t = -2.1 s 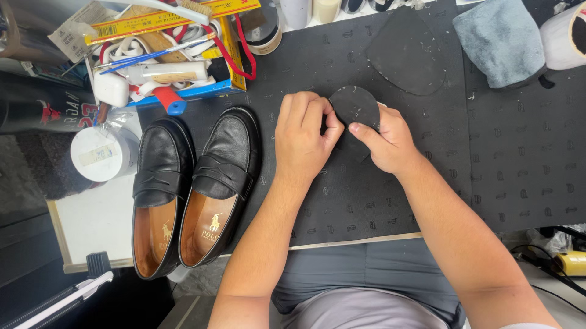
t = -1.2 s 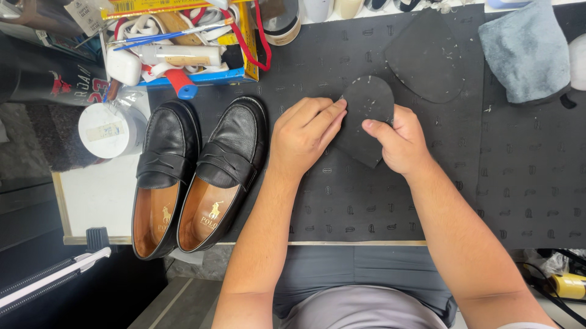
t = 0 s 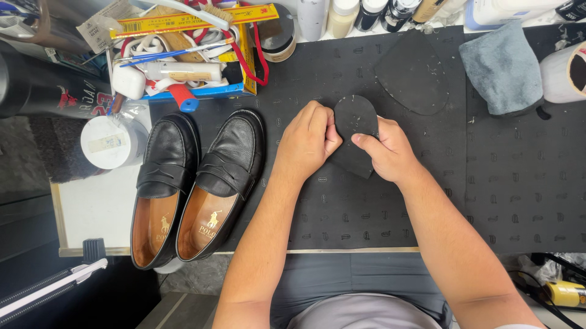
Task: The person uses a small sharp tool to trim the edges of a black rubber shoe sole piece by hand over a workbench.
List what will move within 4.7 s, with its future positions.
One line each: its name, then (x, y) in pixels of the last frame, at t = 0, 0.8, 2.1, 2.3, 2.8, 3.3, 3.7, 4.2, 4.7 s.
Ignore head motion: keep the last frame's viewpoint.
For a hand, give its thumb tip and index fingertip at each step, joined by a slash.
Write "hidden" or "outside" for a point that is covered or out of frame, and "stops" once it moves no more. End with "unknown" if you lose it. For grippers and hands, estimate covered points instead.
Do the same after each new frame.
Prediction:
left hand: (334, 126)/(328, 120) (343, 125)/(339, 107) (335, 122)/(329, 113) (344, 120)/(336, 102) (335, 121)/(329, 117) (325, 122)/(320, 119) (343, 118)/(335, 101) (332, 117)/(326, 116) (309, 114)/(304, 113)
right hand: (353, 136)/(347, 134) (366, 132)/(357, 124) (367, 131)/(359, 127) (361, 128)/(351, 119) (357, 135)/(348, 121) (355, 134)/(345, 128) (362, 129)/(351, 118) (355, 132)/(347, 126) (360, 130)/(351, 125)

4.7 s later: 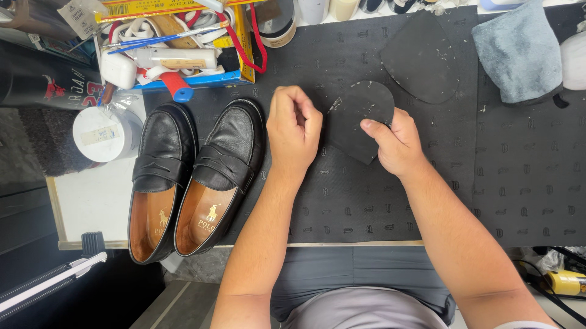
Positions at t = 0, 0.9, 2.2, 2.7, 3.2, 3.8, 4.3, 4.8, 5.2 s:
small white-handled craft knife: hidden (357, 94) hidden hidden (367, 101) hidden hidden (355, 93) (349, 92)
left hand: (309, 103)/(304, 102) (329, 110)/(324, 110) (339, 109)/(331, 100) (330, 117)/(326, 114) (333, 123)/(328, 120) (333, 119)/(331, 113) (337, 117)/(334, 114) (335, 114)/(327, 112) (301, 104)/(296, 103)
right hand: (363, 120)/(354, 114) (356, 127)/(345, 110) (375, 121)/(368, 114) (351, 123)/(345, 114) (351, 131)/(341, 119) (362, 124)/(357, 117) (358, 125)/(351, 118) (355, 126)/(344, 112) (357, 126)/(348, 121)

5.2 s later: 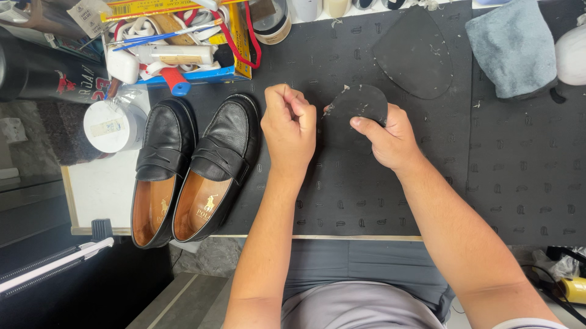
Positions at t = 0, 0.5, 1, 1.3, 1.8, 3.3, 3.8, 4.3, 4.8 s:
black rubber half-sole piece: (355, 112) (359, 115) (358, 120) (359, 120) (357, 111) (339, 109) (346, 103) stops
small white-handled craft knife: (347, 88) hidden hidden hidden hidden (370, 93) (356, 89) (368, 96) (370, 96)
left hand: (299, 98)/(294, 97) (331, 109)/(327, 100) (329, 117)/(325, 113) (329, 115)/(325, 112) (337, 119)/(333, 103) (326, 89)/(319, 84) (333, 92)/(338, 79) (342, 97)/(346, 84) (344, 97)/(347, 86)
right hand: (355, 121)/(346, 116) (362, 116)/(355, 109) (361, 120)/(355, 119) (362, 123)/(355, 119) (362, 112)/(357, 96) (366, 94)/(371, 89) (355, 92)/(362, 88) (354, 95)/(357, 83) (355, 92)/(356, 84)

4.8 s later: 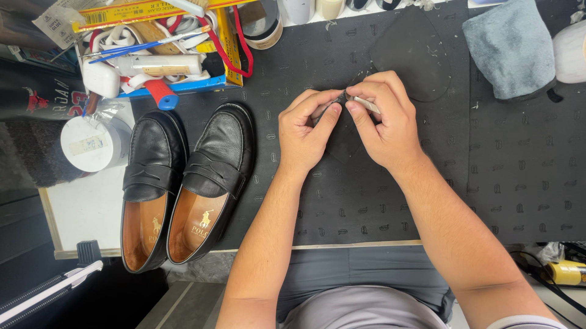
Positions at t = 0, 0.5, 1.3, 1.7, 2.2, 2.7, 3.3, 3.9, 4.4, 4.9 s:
black rubber half-sole piece: (342, 115) (341, 116) (343, 116) (344, 117) (343, 117) (344, 118) (346, 117) (366, 106) (366, 120) (371, 119)
left hand: (338, 105)/(341, 93) (338, 105)/(341, 93) (340, 107)/(342, 93) (340, 106)/(342, 93) (339, 108)/(341, 96) (339, 107)/(340, 95) (341, 108)/(342, 94) (336, 109)/(331, 94) (336, 115)/(334, 108) (338, 114)/(336, 114)
right hand: (349, 101)/(351, 92) (348, 102)/(349, 93) (350, 100)/(351, 93) (351, 99)/(352, 93) (351, 103)/(354, 91) (349, 102)/(350, 94) (351, 100)/(353, 93) (362, 106)/(361, 85) (371, 115)/(364, 105) (381, 103)/(368, 97)

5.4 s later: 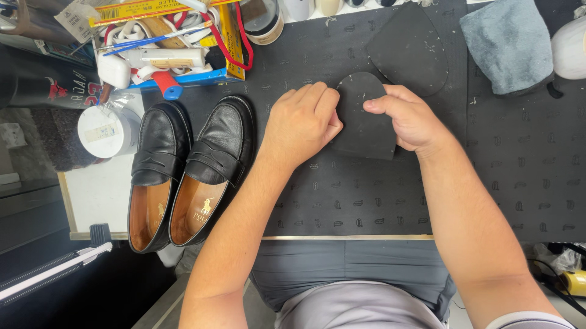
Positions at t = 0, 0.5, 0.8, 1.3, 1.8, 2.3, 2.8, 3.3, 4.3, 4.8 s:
black rubber half-sole piece: (364, 116) (361, 118) (362, 113) (360, 116) (360, 114) (361, 111) (359, 110) (360, 110) (343, 123) (336, 136)
small white-handled craft knife: hidden hidden hidden hidden hidden hidden hidden hidden (388, 76) (363, 111)
left hand: (332, 112)/(330, 104) (328, 114)/(324, 112) (329, 117)/(325, 93) (327, 106)/(327, 106) (330, 99)/(332, 100) (333, 96)/(329, 94) (327, 87)/(329, 92) (323, 95)/(327, 101) (331, 102)/(330, 98) (332, 103)/(335, 107)
right hand: (373, 104)/(368, 91) (369, 108)/(356, 101) (374, 101)/(363, 97) (368, 106)/(357, 99) (372, 104)/(359, 99) (369, 107)/(358, 99) (370, 103)/(358, 93) (375, 101)/(363, 90) (407, 81)/(418, 72) (353, 118)/(350, 108)

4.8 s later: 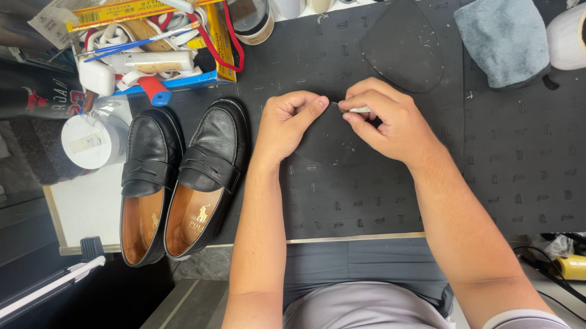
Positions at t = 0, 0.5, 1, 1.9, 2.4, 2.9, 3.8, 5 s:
black rubber half-sole piece: (330, 135) (323, 149) (321, 151) (322, 152) (321, 151) (321, 154) (323, 154) (335, 68)
small white-handled craft knife: (357, 110) (360, 116) (360, 115) (355, 117) (357, 109) (355, 119) (353, 117) (367, 88)
left hand: (324, 102)/(328, 106) (331, 111)/(330, 111) (331, 113)/(330, 113) (331, 111)/(333, 111) (332, 113)/(332, 113) (332, 114)/(332, 115) (332, 114)/(333, 115) (336, 95)/(342, 95)
right hand: (346, 117)/(343, 107) (355, 122)/(346, 115) (353, 124)/(344, 113) (348, 124)/(340, 119) (348, 116)/(342, 110) (351, 128)/(340, 119) (345, 124)/(337, 117) (368, 87)/(379, 70)

